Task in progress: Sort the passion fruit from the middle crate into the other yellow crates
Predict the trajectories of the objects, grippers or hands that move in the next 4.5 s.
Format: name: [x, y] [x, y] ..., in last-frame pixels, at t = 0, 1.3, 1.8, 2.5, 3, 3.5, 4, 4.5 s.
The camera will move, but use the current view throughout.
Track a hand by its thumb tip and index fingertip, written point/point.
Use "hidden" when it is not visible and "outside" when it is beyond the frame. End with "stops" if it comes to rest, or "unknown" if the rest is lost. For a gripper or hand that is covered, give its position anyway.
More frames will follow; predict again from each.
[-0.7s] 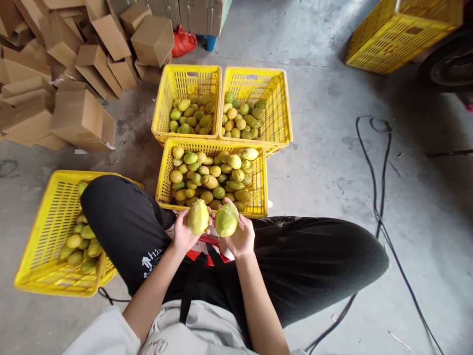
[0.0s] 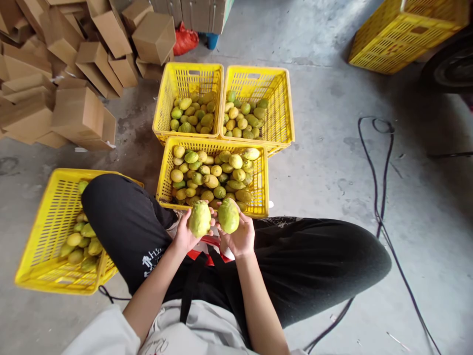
yellow-green passion fruit: [200, 219] [198, 212] [195, 214] [199, 105] hidden hidden hidden hidden
yellow-green passion fruit: [228, 217] [236, 215] [227, 219] [258, 96] hidden hidden hidden hidden
left hand: [193, 207]/[205, 202] [192, 205]/[197, 195] [190, 206]/[197, 206] [166, 71]/[178, 75] [176, 102]/[176, 103] [173, 171]/[162, 169] [173, 173]/[162, 160] [177, 176]/[171, 165]
right hand: [239, 211]/[231, 199] [246, 210]/[239, 197] [233, 209]/[229, 209] [307, 93]/[293, 92] [294, 124]/[294, 122] [257, 180]/[268, 171] [265, 185]/[268, 177] [263, 185]/[268, 180]

